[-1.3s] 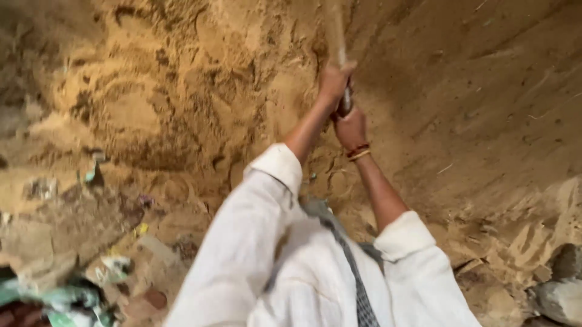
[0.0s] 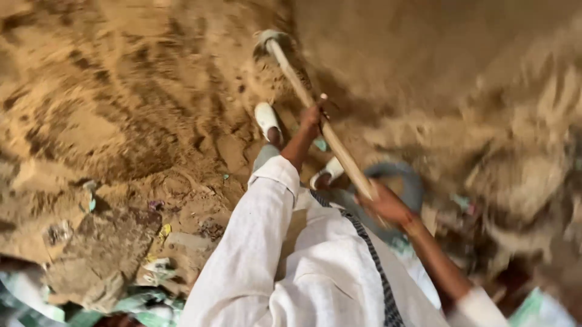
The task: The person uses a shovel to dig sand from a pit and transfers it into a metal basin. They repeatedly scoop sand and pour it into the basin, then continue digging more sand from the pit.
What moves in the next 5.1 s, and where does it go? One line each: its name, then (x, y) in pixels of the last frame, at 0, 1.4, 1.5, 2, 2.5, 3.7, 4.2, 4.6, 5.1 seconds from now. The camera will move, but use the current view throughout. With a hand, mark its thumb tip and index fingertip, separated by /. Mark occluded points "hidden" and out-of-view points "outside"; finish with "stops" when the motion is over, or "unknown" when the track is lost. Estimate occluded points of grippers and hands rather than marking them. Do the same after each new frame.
wooden-handled hoe-style shovel: (309, 104) outside outside (274, 77) (269, 61) (364, 121) (315, 44) (290, 101) (284, 96)
left hand: (325, 98)/(324, 105) outside outside (314, 128)/(312, 133) (305, 89)/(308, 98) (355, 78)/(355, 83) (317, 103)/(309, 104) (323, 150)/(310, 145) (311, 139)/(315, 143)
right hand: (356, 197)/(356, 189) (275, 19)/(284, 16) (258, 33)/(264, 22) (303, 157)/(308, 154) (294, 122)/(296, 128) (403, 218)/(409, 209) (303, 63)/(305, 58) (312, 166)/(311, 160) (300, 148)/(298, 153)

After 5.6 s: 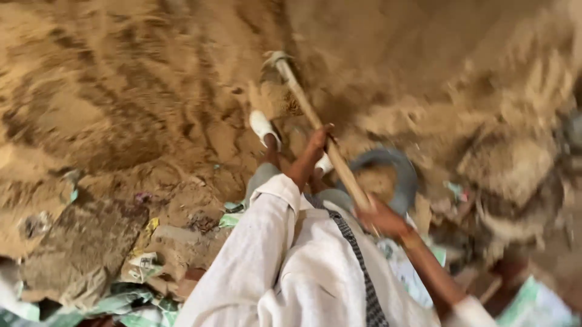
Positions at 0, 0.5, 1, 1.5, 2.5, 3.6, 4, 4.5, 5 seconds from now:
wooden-handled hoe-style shovel: (312, 118) (377, 223) (341, 102) outside (208, 52) (370, 178) (321, 71) (229, 25) (266, 77)
left hand: (333, 124)/(335, 130) (377, 205)/(376, 211) (335, 73)/(337, 75) unknown
right hand: (355, 210)/(354, 197) outside (401, 214)/(405, 207) (243, 9)/(252, 10) (259, 104)/(264, 104) (401, 295)/(406, 288) (367, 159)/(374, 145) (268, 95)/(267, 85) (294, 143)/(297, 150)

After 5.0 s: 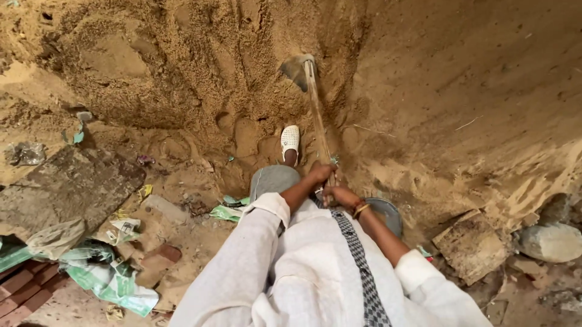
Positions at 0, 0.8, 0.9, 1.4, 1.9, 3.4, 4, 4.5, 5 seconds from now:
wooden-handled hoe-style shovel: (317, 118) (351, 208) (356, 234) (372, 219) (305, 100) (279, 42) (257, 19) outside outside
left hand: (335, 165)/(332, 169) (355, 183)/(356, 187) (359, 209)/(357, 214) (365, 203)/(368, 191) (306, 107)/(305, 112) (267, 67)/(278, 73) (250, 25)/(262, 33) outside outside
right hand: (322, 189)/(321, 196) outside outside (377, 319)/(382, 314) (343, 210)/(344, 190) (434, 59)/(428, 59) (397, 21)/(394, 18) outside outside

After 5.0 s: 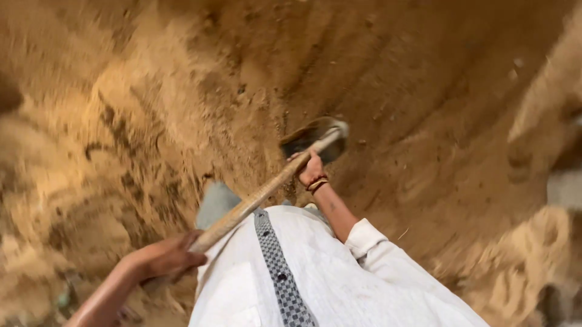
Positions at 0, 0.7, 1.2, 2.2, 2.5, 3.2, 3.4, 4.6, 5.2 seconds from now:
wooden-handled hoe-style shovel: (275, 184) (307, 48) (270, 103) (265, 122) (261, 119) (305, 116) (305, 137) (296, 85) (299, 58)
left hand: (210, 251)/(211, 242) (238, 152)/(238, 147) (242, 214)/(241, 213) (262, 234)/(259, 238) (262, 234)/(256, 238) (265, 210)/(262, 211) (255, 235)/(251, 235) (283, 165)/(284, 167) (280, 146)/(281, 147)
right hand: (313, 146)/(298, 153) (327, 12)/(314, 27) (261, 79)/(254, 90) (244, 105)/(247, 119) (232, 108)/(234, 120) (297, 98)/(296, 104) (294, 134)/(293, 138) (297, 58)/(302, 57) (308, 39)/(308, 44)

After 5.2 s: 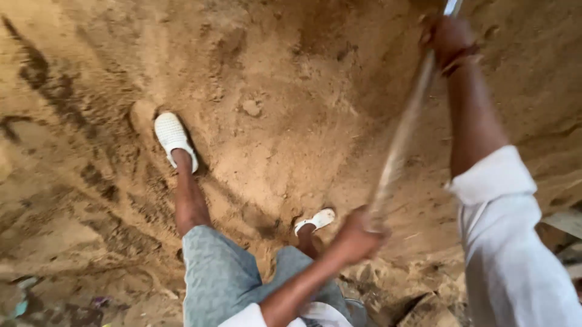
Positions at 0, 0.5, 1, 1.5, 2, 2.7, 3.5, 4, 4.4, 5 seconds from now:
wooden-handled hoe-style shovel: (423, 77) (365, 124) (425, 151) (376, 119) (356, 116) (307, 145) (439, 126) (347, 160) (362, 187) (522, 165)
left hand: (376, 228)/(370, 221) (305, 260)/(301, 255) (301, 263)/(293, 247) (331, 208)/(327, 204) (336, 245)/(333, 251) (254, 288)/(245, 277) (291, 223)/(290, 202) (276, 280)/(268, 268) (266, 299)/(262, 280) (424, 242)/(416, 229)
right hand: (428, 28)/(426, 38) (351, 122)/(351, 130) (382, 188)/(391, 188) (368, 108)/(376, 112) (332, 134)/(334, 139) (291, 142)/(290, 147) (412, 119)/(407, 127) (336, 155)/(335, 159) (342, 185)/(341, 186) (478, 169)/(486, 166)

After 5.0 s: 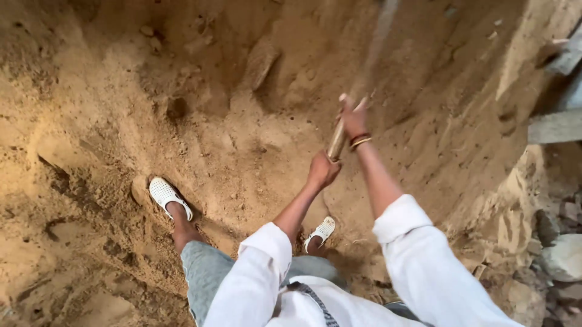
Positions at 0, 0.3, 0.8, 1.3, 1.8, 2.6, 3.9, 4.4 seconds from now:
wooden-handled hoe-style shovel: (366, 77) (331, 139) (321, 146) (322, 162) (319, 177) (329, 203) (318, 197) (393, 150)
left hand: (338, 165)/(332, 160) (327, 228)/(321, 229) (322, 228)/(319, 231) (328, 221)/(324, 228) (324, 239)/(321, 244) (330, 271)/(325, 278) (284, 305)/(279, 293) (336, 248)/(328, 238)
right hand: (344, 96)/(360, 95) (312, 172)/(319, 173) (302, 174)/(308, 176) (313, 210)/(317, 210) (398, 302)/(399, 303) (416, 241)/(414, 237) (316, 173)/(314, 183) (402, 117)/(399, 123)

